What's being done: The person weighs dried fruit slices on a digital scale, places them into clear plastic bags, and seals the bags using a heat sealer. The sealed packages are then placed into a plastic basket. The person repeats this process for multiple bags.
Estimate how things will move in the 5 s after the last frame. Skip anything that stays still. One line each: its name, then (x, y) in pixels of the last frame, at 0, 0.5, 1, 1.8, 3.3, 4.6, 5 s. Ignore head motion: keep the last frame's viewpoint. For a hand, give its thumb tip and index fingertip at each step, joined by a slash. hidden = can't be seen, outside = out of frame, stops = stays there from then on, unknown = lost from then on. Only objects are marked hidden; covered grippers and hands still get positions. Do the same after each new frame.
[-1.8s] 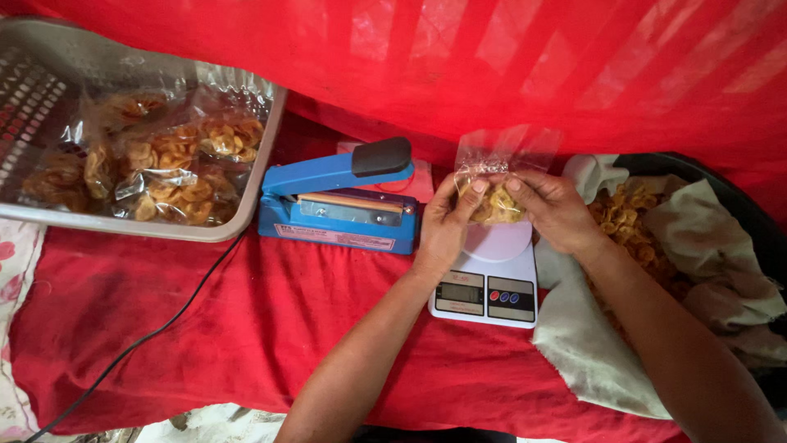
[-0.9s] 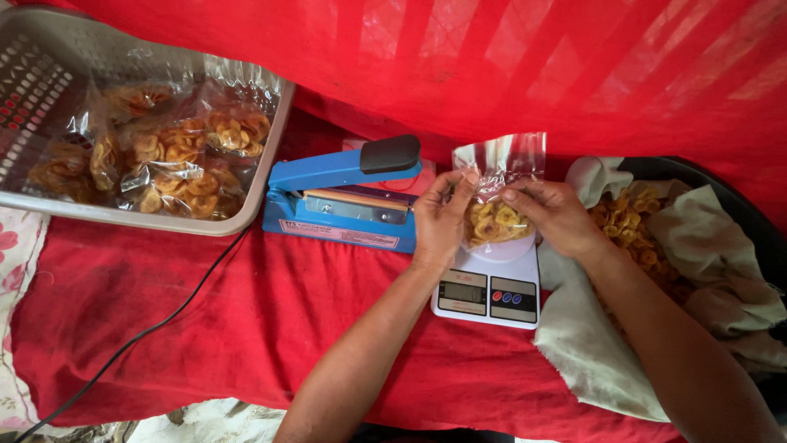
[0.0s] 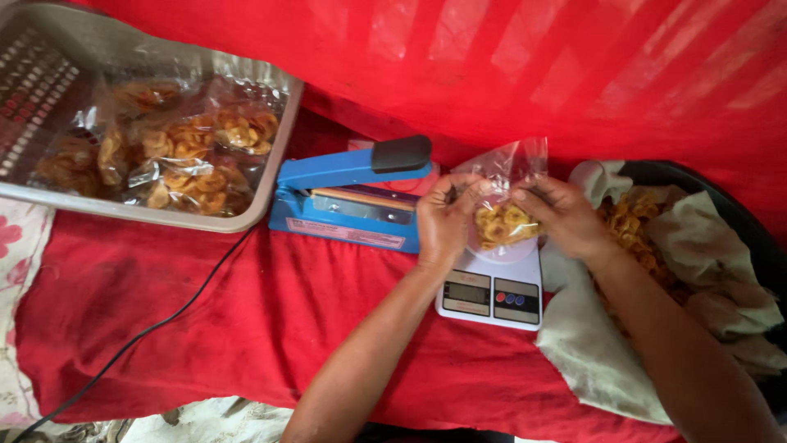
clear bag of banana chips: (505, 202) (541, 205) (497, 205) (498, 192) (215, 136) stops
clear plastic bag: hidden hidden hidden hidden hidden (482, 178) (522, 215)
left hand: (486, 187)/(482, 181) (524, 197)/(523, 197) (485, 185)/(483, 187) (478, 179)/(482, 185) (504, 213)/(504, 228) (466, 193)/(468, 196) (507, 217)/(505, 217)
right hand: (519, 197)/(511, 194) (569, 183)/(559, 187) (528, 179)/(514, 178) (506, 214)/(496, 193) (416, 184)/(406, 168) (551, 210)/(530, 216) (544, 174)/(535, 165)

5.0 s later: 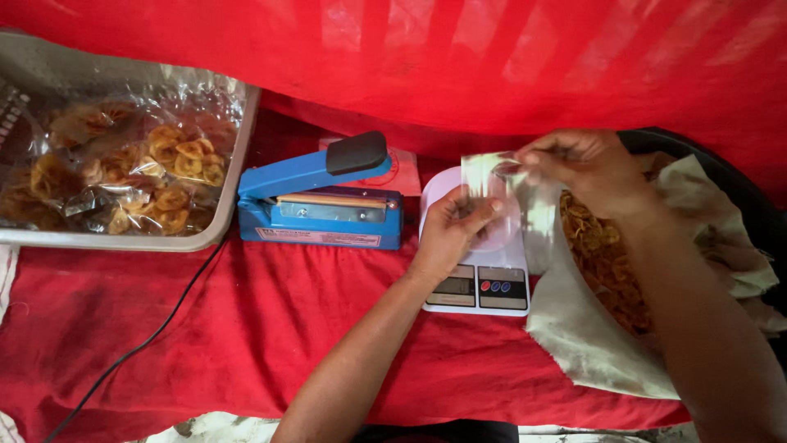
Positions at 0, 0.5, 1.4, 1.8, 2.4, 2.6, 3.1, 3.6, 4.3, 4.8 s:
clear plastic bag: (510, 203) (515, 236) (517, 234) (535, 202) (537, 215) (530, 215) (516, 222) (521, 204) stops
banana chip: hidden hidden hidden hidden hidden (638, 161) (541, 218) (520, 241) (522, 240) (525, 236)
left hand: (495, 205)/(494, 205) (493, 186)/(490, 196) (521, 218)/(520, 202) (530, 213)/(532, 195) (525, 227)/(522, 210) (525, 228)/(520, 211) (529, 231)/(516, 219) (519, 223)/(518, 212) stops
right hand: (529, 160)/(520, 151) (520, 185)/(509, 164) (541, 201)/(540, 190) (621, 169)/(608, 161) (647, 203)/(645, 201) (651, 169)/(661, 150) (553, 208)/(538, 198) (584, 218)/(596, 173) (613, 208)/(615, 193) (627, 233)/(623, 197)

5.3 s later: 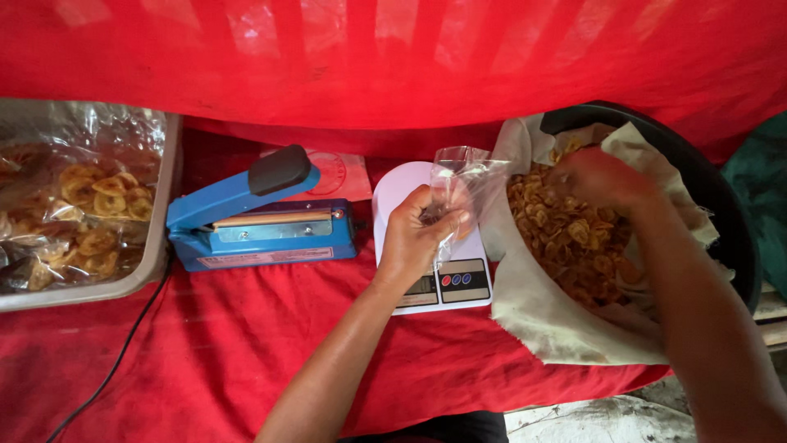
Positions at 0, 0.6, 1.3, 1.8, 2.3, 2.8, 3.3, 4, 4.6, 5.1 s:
clear plastic bag: (465, 194) (471, 198) (484, 197) (477, 184) (477, 188) (481, 192) (468, 186) (459, 177) (461, 180) (464, 181)
banana chip: hidden (523, 165) (471, 211) (471, 211) (472, 210) hidden hidden hidden hidden hidden
banana chip: hidden hidden hidden hidden (574, 160) (470, 184) (470, 206) hidden hidden hidden
left hand: (463, 216)/(456, 208) (468, 222)/(461, 205) (470, 229)/(471, 206) (468, 224)/(464, 204) (468, 225)/(463, 205) (469, 223)/(466, 206) (473, 229)/(469, 197) (460, 219)/(457, 198) (466, 221)/(461, 201) (467, 222)/(463, 202)
right hand: (551, 192)/(551, 188) (547, 164)/(537, 152) (494, 178)/(480, 149) (562, 227)/(565, 230) (585, 160)/(580, 152) (493, 179)/(482, 168) (490, 180)/(485, 169) (521, 209)/(506, 165) (550, 227)/(540, 206) (568, 182)/(561, 172)

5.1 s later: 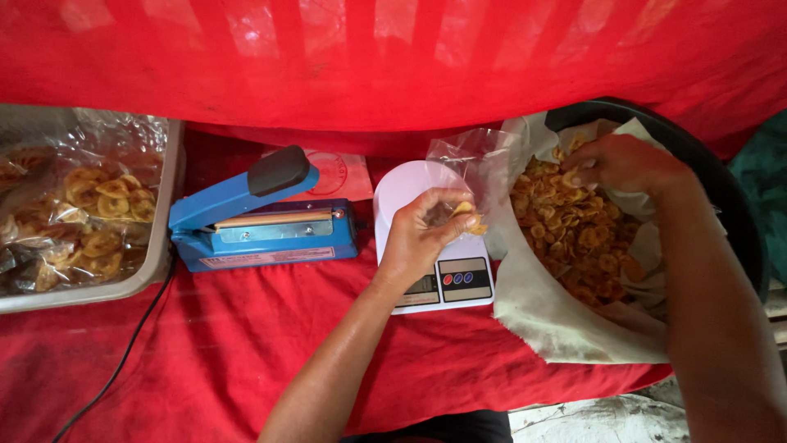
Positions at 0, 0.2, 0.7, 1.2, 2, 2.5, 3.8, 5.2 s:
clear plastic bag: (469, 180) (468, 180) (470, 183) (473, 183) (474, 182) (486, 184) (465, 177) (471, 178)
right hand: (575, 180)/(567, 169) (565, 187)/(561, 173) (569, 166)/(571, 158) (554, 174)/(563, 160) (567, 168)/(565, 157) (570, 137)/(559, 122) (581, 194)/(575, 178) (565, 201)/(566, 190)

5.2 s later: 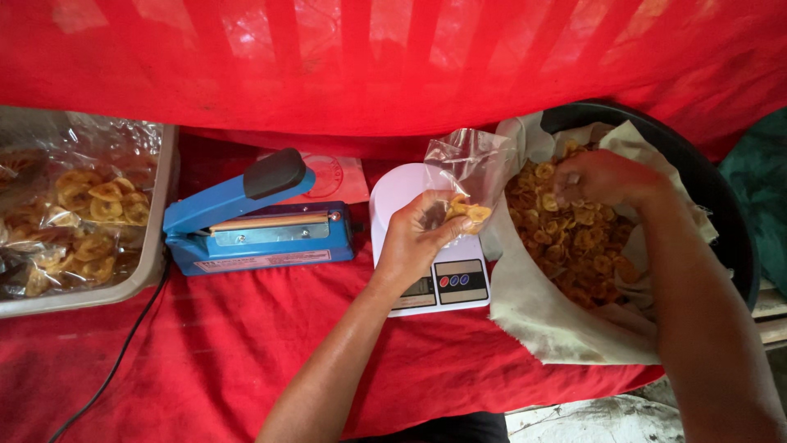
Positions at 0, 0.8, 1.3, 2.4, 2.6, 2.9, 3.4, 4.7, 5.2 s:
clear plastic bag: (467, 180) (475, 185) (476, 181) (476, 187) (481, 190) (474, 179) (474, 179) (474, 177) (464, 188)
banana chip: hidden hidden hidden (516, 150) (482, 201) (472, 196) (471, 194) hidden hidden
left hand: (466, 222)/(463, 200) (474, 229)/(470, 206) (475, 228)/(468, 204) (477, 230)/(473, 206) (479, 234)/(475, 207) (473, 225)/(466, 200) (469, 223)/(462, 201) (474, 234)/(464, 185) (473, 233)/(454, 175)
right hand: (559, 203)/(560, 192) (520, 167)/(510, 146) (569, 203)/(554, 184) (539, 145)/(531, 133) (516, 167)/(500, 152) (566, 172)/(557, 165) (554, 178)/(558, 167) (514, 159)/(507, 144) (493, 177)/(489, 164)

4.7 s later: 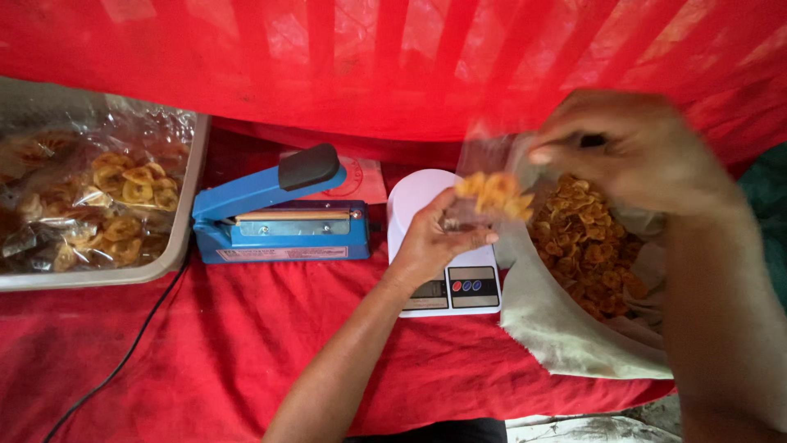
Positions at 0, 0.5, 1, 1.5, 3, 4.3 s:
clear plastic bag: (496, 182) (485, 192) (490, 176) (495, 177) (493, 180) (481, 171)
left hand: (491, 238)/(483, 191) (489, 237)/(473, 181) (487, 232)/(486, 203) (489, 233)/(486, 205) (487, 234)/(483, 211) (479, 228)/(476, 199)
right hand: (538, 165)/(531, 151) (516, 182)/(513, 169) (583, 191)/(561, 179) (599, 200)/(572, 195) (571, 195)/(565, 184) (556, 229)/(542, 204)

